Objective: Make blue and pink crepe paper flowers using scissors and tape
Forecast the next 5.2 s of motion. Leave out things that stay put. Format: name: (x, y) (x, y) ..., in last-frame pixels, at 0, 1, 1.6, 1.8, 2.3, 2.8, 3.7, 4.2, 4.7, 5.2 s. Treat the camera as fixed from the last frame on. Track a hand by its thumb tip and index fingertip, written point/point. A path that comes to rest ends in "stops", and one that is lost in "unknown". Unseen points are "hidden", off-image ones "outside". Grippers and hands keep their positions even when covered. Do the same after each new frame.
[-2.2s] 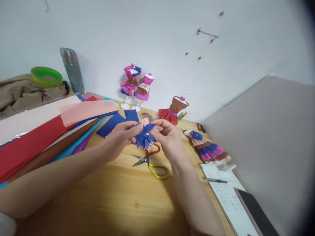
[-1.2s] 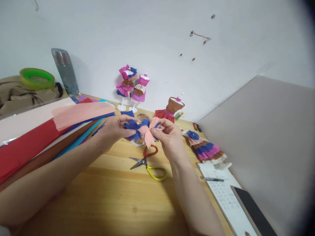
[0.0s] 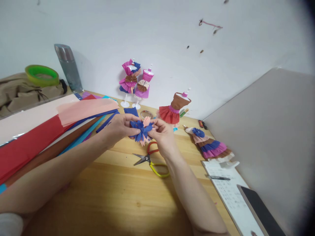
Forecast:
left hand: (142, 133)/(144, 123) (140, 132)/(142, 121) (138, 131)/(141, 122) (137, 132)/(141, 123) (137, 132)/(141, 124) (138, 134)/(142, 125) (136, 137)/(142, 130) (136, 134)/(139, 126) stops
right hand: (144, 130)/(146, 125) (141, 131)/(144, 126) (148, 125)/(142, 126) (147, 127)/(141, 125) (144, 128)/(141, 127) (138, 133)/(140, 126) (138, 132)/(142, 127) (138, 133)/(140, 128) (134, 134)/(140, 130) (135, 134)/(139, 131)

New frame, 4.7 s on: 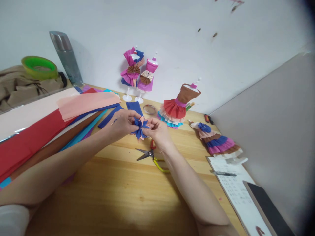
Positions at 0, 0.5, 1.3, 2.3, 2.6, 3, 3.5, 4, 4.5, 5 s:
left hand: (139, 128)/(142, 122) (139, 128)/(143, 122) (139, 128)/(142, 120) (142, 126)/(140, 125) (143, 124)/(141, 127) (142, 128)/(141, 130) (144, 133)/(142, 132) (145, 129)/(144, 130) (145, 126)/(145, 128) (147, 126)/(146, 129)
right hand: (137, 130)/(143, 125) (138, 130)/(142, 126) (140, 131)/(141, 123) (141, 126)/(144, 121) (142, 125)/(143, 120) (147, 121)/(146, 125) (146, 122)/(146, 125) (150, 120)/(148, 123) (150, 120)/(151, 123) (150, 125)/(148, 108)

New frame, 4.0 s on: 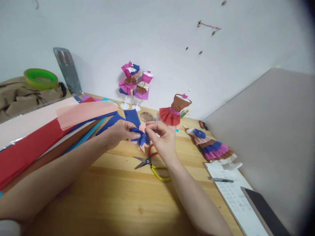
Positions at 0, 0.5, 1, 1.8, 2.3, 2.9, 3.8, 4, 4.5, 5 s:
left hand: (142, 136)/(142, 138) (142, 134)/(142, 136) (144, 134)/(143, 136) (139, 124)/(137, 130) (137, 127)/(137, 131) (140, 126)/(138, 131) (138, 116)/(138, 122) (142, 129)/(142, 126) (143, 137)/(137, 137) (141, 134)/(136, 136)
right hand: (146, 128)/(145, 131) (147, 129)/(148, 131) (146, 133)/(145, 117) (140, 136)/(141, 125) (138, 138)/(138, 127) (138, 137)/(138, 128) (140, 135)/(141, 125) (140, 134)/(141, 125) (138, 136)/(140, 125) (148, 131)/(141, 124)

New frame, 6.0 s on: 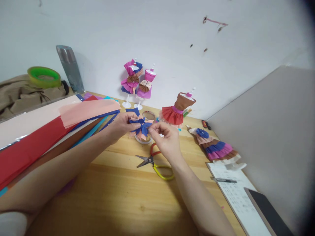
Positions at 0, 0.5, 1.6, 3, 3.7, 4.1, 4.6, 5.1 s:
left hand: (143, 126)/(137, 125) (142, 126)/(137, 125) (142, 126)/(138, 127) (144, 126)/(140, 125) (144, 125)/(143, 125) (145, 125)/(145, 127) (145, 124)/(144, 125) (143, 127)/(141, 125)
right hand: (150, 129)/(149, 134) (148, 128)/(151, 135) (144, 132)/(144, 123) (155, 122)/(149, 131) (149, 126)/(147, 134) (149, 126)/(148, 136) (144, 134)/(147, 135) (144, 137)/(146, 136)

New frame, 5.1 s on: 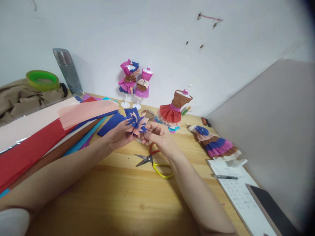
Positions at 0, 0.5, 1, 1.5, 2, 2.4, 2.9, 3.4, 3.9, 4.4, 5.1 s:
right hand: (141, 135)/(144, 135) (141, 130)/(145, 132) (144, 130)/(142, 132) (144, 131)/(141, 135) (144, 131)/(144, 137) (145, 131)/(147, 138) (143, 131)/(144, 137) (145, 130)/(145, 137) (146, 133)/(146, 138) (139, 131)/(141, 139) (140, 135)/(146, 139)

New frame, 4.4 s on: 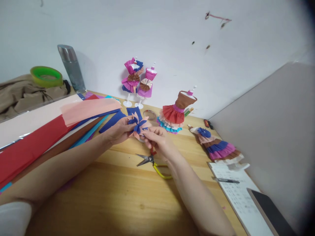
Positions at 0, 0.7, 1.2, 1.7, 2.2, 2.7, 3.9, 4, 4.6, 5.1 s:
blue and pink crepe paper flower: (139, 125) (140, 126) (142, 129) (145, 132) (142, 136) (131, 148) (115, 146) (114, 146) (114, 147) (120, 153)
scissors with red and yellow handles: (154, 161) (154, 161) (154, 161) (154, 161) (154, 161) (154, 161) (154, 161) (153, 164) (147, 163) (174, 164)
left hand: (139, 124)/(138, 124) (139, 123)/(138, 124) (144, 127)/(139, 126) (144, 131)/(140, 132) (146, 140)/(140, 137) (134, 155)/(130, 151) (118, 149)/(118, 147) (118, 149)/(116, 144) (118, 149)/(116, 146) (123, 152)/(119, 155)
right hand: (142, 131)/(143, 138) (143, 134)/(148, 139) (145, 135)/(150, 138) (139, 134)/(143, 129) (142, 141)/(143, 140) (131, 150)/(135, 149) (153, 161)/(142, 160) (152, 162)/(144, 162) (155, 167)/(141, 155) (165, 163)/(160, 155)

